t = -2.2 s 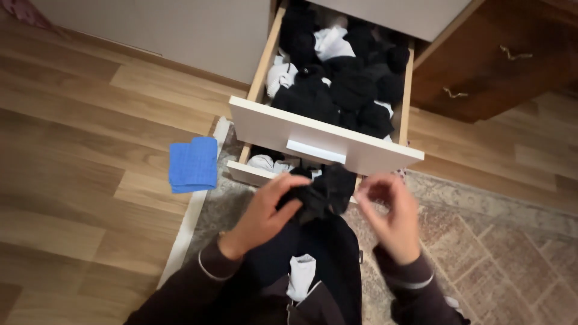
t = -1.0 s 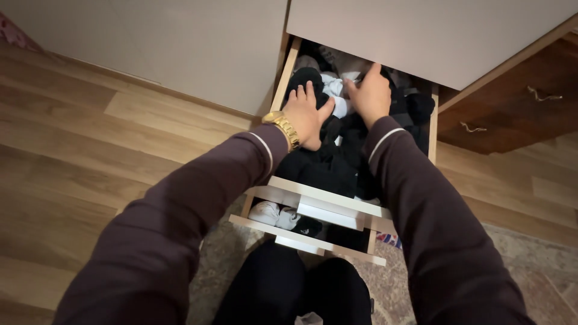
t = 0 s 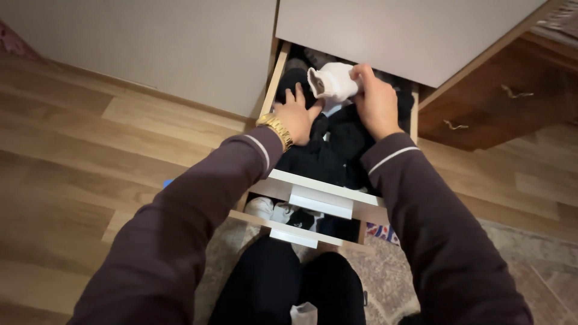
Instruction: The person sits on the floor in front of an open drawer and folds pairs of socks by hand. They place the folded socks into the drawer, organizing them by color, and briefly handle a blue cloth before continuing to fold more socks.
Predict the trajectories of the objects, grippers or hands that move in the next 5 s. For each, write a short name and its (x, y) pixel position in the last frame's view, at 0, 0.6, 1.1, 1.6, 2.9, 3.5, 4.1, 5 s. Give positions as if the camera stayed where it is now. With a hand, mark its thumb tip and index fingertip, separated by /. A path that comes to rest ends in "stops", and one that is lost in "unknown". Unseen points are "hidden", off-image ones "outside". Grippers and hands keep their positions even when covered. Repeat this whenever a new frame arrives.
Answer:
beige folded socks: (334, 81) (384, 82) (439, 113) (400, 184) (365, 228) (335, 264) (343, 281) (326, 292)
drawer of loose dark socks: (336, 149) (336, 149) (336, 149) (346, 153) (353, 109) stops
left hand: (304, 137)/(322, 99) (335, 186)/(351, 134) (355, 172)/(351, 130) (342, 204)/(343, 174) (337, 219)/(335, 213) (305, 218)/(310, 217) (319, 258)/(316, 255) (296, 240)/(306, 239)
right hand: (360, 89)/(356, 74) (372, 110)/(378, 88) (413, 140)/(424, 114) (387, 197)/(408, 179) (349, 231)/(367, 219) (358, 238)/(347, 224) (355, 257)/(353, 251) (327, 295)/(327, 289)

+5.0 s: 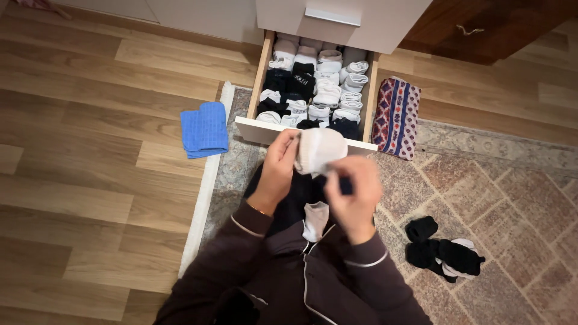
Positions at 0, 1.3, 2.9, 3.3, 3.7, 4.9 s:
beige folded socks: (321, 151) (318, 191) (373, 130) (350, 83) (324, 78) (319, 83)
white folded socks: hidden hidden (295, 77) (295, 77) (295, 77) (296, 94)
left hand: (298, 141)/(307, 139) (303, 171)/(299, 171) (312, 44)/(313, 43) (313, 102)/(316, 99) (315, 107)/(317, 105) (289, 106)/(290, 98)
right hand: (327, 174)/(326, 163) (321, 210)/(332, 194) (368, 140)/(383, 126) (349, 95)/(363, 80) (327, 87)/(338, 72) (320, 113)/(314, 97)

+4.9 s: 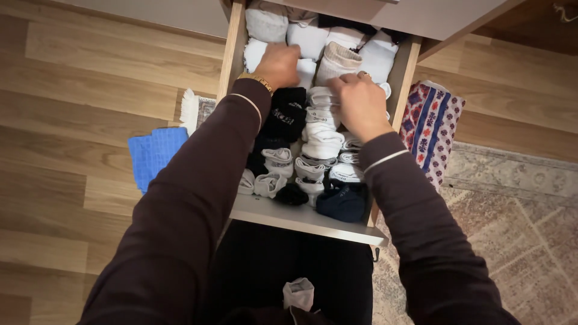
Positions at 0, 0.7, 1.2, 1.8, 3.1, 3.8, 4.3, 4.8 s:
black socks with white lettering: (286, 113) (286, 113) (289, 113) (288, 101) (300, 93) stops
white folded socks: (303, 72) (307, 60) stops
black socks with round emblem: (292, 194) (292, 194) (292, 194) (292, 194) (292, 194) (294, 184) (302, 181) (302, 181)
left hand: (293, 74)/(295, 59) (294, 57)/(304, 44) (280, 113)/(282, 90) (277, 106)/(278, 94) (265, 132)/(275, 119) (264, 157)/(270, 148) (321, 115)/(328, 110) (296, 98)/(302, 94)
right hand: (336, 109)/(330, 84) (336, 94)/(334, 80) (304, 99)/(303, 81) (329, 91)/(332, 76) (288, 157)/(295, 128) (297, 178)/(291, 159) (332, 144)/(331, 128) (321, 139)/(322, 126)

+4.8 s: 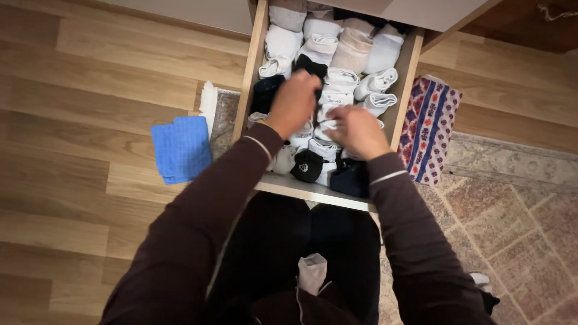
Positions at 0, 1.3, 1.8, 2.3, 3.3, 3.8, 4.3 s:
blue cloth: (181, 150) (181, 150) (183, 155) (263, 250) (271, 276) stops
navy folded socks: (350, 179) (350, 179) (350, 179) (364, 204) (402, 200) (381, 198) (340, 199)
black socks with round emblem: (307, 165) (307, 165) (307, 165) (307, 165) (312, 177) (314, 184) hidden
left hand: (308, 91)/(313, 87) (168, 116)/(162, 110) (209, 163)/(182, 144) (244, 284)/(249, 245) (365, 176)/(363, 174) (317, 186)/(342, 164) (311, 182)/(311, 180)
right hand: (331, 130)/(332, 118) (343, 157)/(348, 150) (343, 247)/(348, 241) (367, 187)/(377, 168) (398, 198)/(409, 191) (385, 198)/(395, 191) (350, 205)/(354, 192)

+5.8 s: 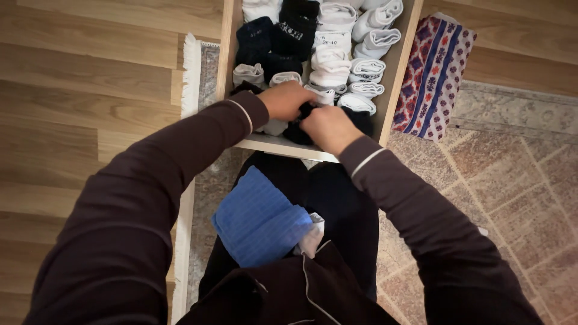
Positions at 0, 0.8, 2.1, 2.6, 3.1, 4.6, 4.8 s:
blue cloth: (260, 218) (260, 218) (269, 254) outside stops
white ankle sock with logo: (312, 235) (312, 235) (325, 243) (340, 266) (340, 270) (360, 253) (345, 259)
off-white crumpled sock: hidden hidden hidden hidden hidden (280, 303) (278, 321)
left hand: (300, 112)/(312, 104) (274, 89)/(286, 82) (285, 233)/(293, 203) (329, 262)/(334, 235) (331, 256)/(325, 243) (282, 236)/(283, 230) (308, 274)/(300, 262)
right hand: (313, 131)/(310, 129) (328, 126)/(322, 113) (321, 235)/(328, 217) (358, 251)/(354, 238) (342, 262)/(341, 254) (381, 235)/(382, 237) (360, 243)/(368, 237)

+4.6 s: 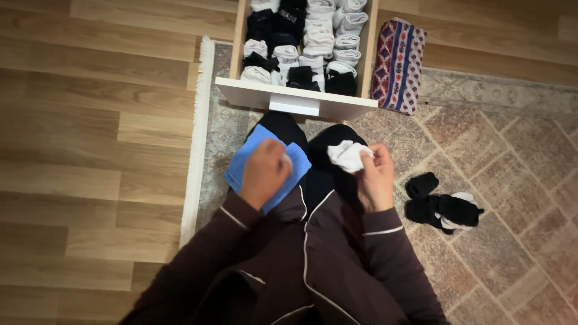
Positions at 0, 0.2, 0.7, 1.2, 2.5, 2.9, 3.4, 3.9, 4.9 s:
white ankle sock with logo: (349, 155) (337, 154) (327, 150) (326, 146) (333, 142) (349, 160) (335, 151) (333, 165) (356, 169)
off-white crumpled sock: (286, 162) (286, 164) (284, 169) (282, 176) stops
left hand: (285, 161)/(284, 155) (309, 188)/(301, 176) (326, 166)/(307, 137) (318, 156)/(314, 144) (305, 137)/(320, 132) (315, 167)/(327, 162) (317, 161)/(322, 130) (325, 179)/(326, 145) (322, 156)/(326, 161)
right hand: (364, 150)/(366, 151) (348, 155)/(353, 146) (338, 156)/(344, 155) (327, 154)/(333, 156) (380, 122)/(373, 125) (405, 125)/(396, 134) (367, 158)/(364, 148) (353, 166)/(351, 154) (396, 155)/(396, 154)

